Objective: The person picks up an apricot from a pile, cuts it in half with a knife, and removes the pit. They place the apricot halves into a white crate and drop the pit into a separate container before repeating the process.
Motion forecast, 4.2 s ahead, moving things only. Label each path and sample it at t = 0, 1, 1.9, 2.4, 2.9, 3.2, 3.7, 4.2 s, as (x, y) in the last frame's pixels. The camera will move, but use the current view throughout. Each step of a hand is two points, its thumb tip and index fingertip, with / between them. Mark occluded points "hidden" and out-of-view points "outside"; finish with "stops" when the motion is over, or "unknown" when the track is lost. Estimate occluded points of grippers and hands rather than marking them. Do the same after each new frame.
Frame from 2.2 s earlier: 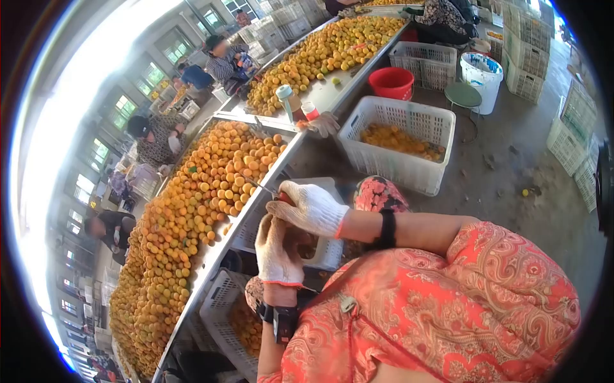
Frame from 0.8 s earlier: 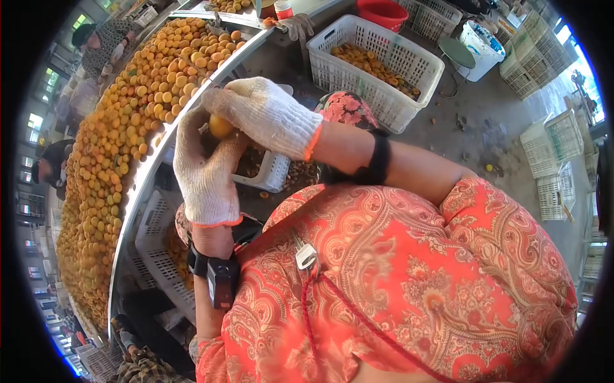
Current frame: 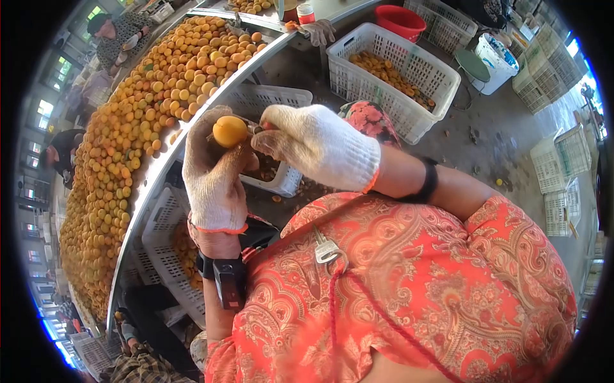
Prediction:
red-handled pitting knife: (257, 125) (245, 138) (245, 135) (280, 73) (384, 24) (376, 56) (418, 80) (409, 96)
orange apricot: (230, 131) (212, 134) (225, 127) (206, 133) (222, 139) (231, 139) (229, 136) (238, 137)
left hand: (246, 142)/(227, 111) (223, 143)/(211, 118) (234, 142)/(233, 121) (211, 136)/(212, 123) (231, 144)/(231, 126) (239, 144)/(239, 128) (239, 146)/(235, 116) (250, 147)/(239, 117)
right hand: (257, 148)/(276, 139) (251, 158)/(261, 148) (247, 159)/(258, 153) (269, 107)/(285, 111) (317, 29)/(306, 63) (297, 64)/(295, 80) (327, 104)/(317, 113) (293, 107)/(289, 104)

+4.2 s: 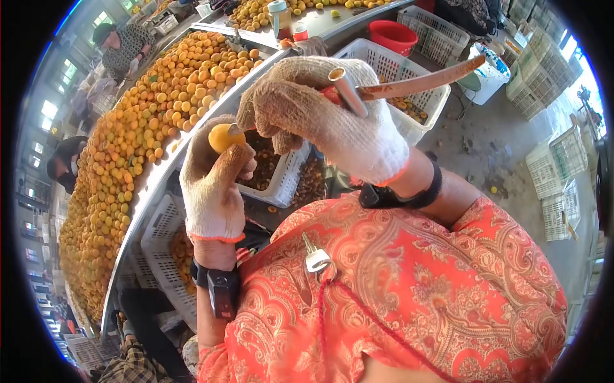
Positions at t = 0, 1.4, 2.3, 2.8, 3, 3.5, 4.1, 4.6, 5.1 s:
red-handled pitting knife: (350, 94) (243, 166) (237, 165) (282, 124) (279, 131) (258, 156) (265, 128) (287, 100) (240, 166)
orange apricot: (226, 138) hidden hidden (255, 171) (253, 170) (249, 169) (245, 168) (248, 168) (230, 165)
left hand: (236, 146)/(228, 123) (230, 153)/(248, 148) (231, 160)/(244, 153) (245, 152)/(256, 153) (253, 151)/(259, 146) (229, 146)/(242, 140) (238, 149)/(248, 146) (238, 162)/(249, 153) (226, 161)/(234, 142)
right hand: (257, 108)/(258, 107) (219, 173)/(243, 166) (217, 172)/(231, 167) (238, 142)/(263, 147) (245, 147)/(273, 151) (233, 168)/(246, 159) (231, 134)/(245, 147) (242, 113)/(254, 137) (241, 177)/(218, 155)

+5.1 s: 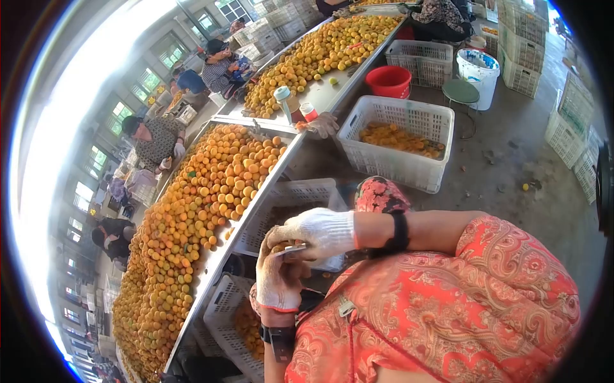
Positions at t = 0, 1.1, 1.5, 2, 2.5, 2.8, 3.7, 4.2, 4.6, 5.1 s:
red-handled pitting knife: (290, 249) (291, 240) (297, 216) (292, 202) (290, 184) (284, 199) (283, 205) (293, 205) stops
orange apricot: (282, 249) (296, 246) (300, 245) (281, 231) (280, 248) (284, 249) (286, 245) (296, 245) (290, 242) (284, 233)
left hand: (278, 247)/(281, 231) (286, 237)/(293, 231) (292, 241)/(297, 231) (268, 239)/(278, 226) (273, 245)/(276, 226) (286, 245)/(280, 226) (299, 243)/(293, 235) (298, 241)/(306, 229) (296, 234)/(299, 225) (296, 234)/(296, 227)
right hand: (292, 257)/(272, 244) (298, 252)/(285, 237) (298, 235)/(293, 225) (289, 222)/(284, 213) (272, 199)/(275, 201) (259, 176)/(268, 191) (264, 168)/(276, 184) (273, 166)/(281, 183) (274, 164)/(285, 180) (274, 165)/(284, 178)

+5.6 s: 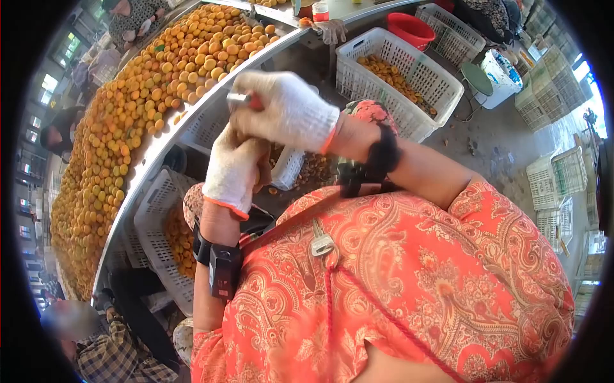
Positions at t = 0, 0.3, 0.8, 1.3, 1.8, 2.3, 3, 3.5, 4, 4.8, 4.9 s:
red-handled pitting knife: (248, 100) (258, 85) (283, 111) (279, 128) (276, 122) (262, 83) (238, 110) (244, 109) (243, 109) (251, 100) (249, 97)
orange apricot: (212, 154) (186, 176) (148, 258) hidden hidden hidden hidden hidden hidden hidden hidden
yellow-orange apricot: hidden hidden hidden hidden (164, 104) (179, 109) (200, 105) (208, 100) (216, 95) (231, 87) (229, 86)
left hand: (262, 137)/(262, 128) (182, 160)/(198, 147) (126, 243)/(120, 242) (168, 127)/(172, 116) (168, 106)/(169, 99) (178, 115)/(179, 91) (209, 113)/(204, 97) (217, 103)/(203, 90) (213, 96)/(212, 86) (224, 92)/(229, 85) (226, 90)/(229, 81)
right hand: (239, 115)/(241, 93) (252, 107)/(258, 90) (281, 121)/(284, 124) (279, 137)/(286, 137) (276, 130)/(283, 131) (263, 96)/(262, 103) (241, 129)/(250, 126) (247, 128)/(257, 123) (252, 126)/(260, 115) (252, 117)/(252, 95) (251, 119)/(256, 97)

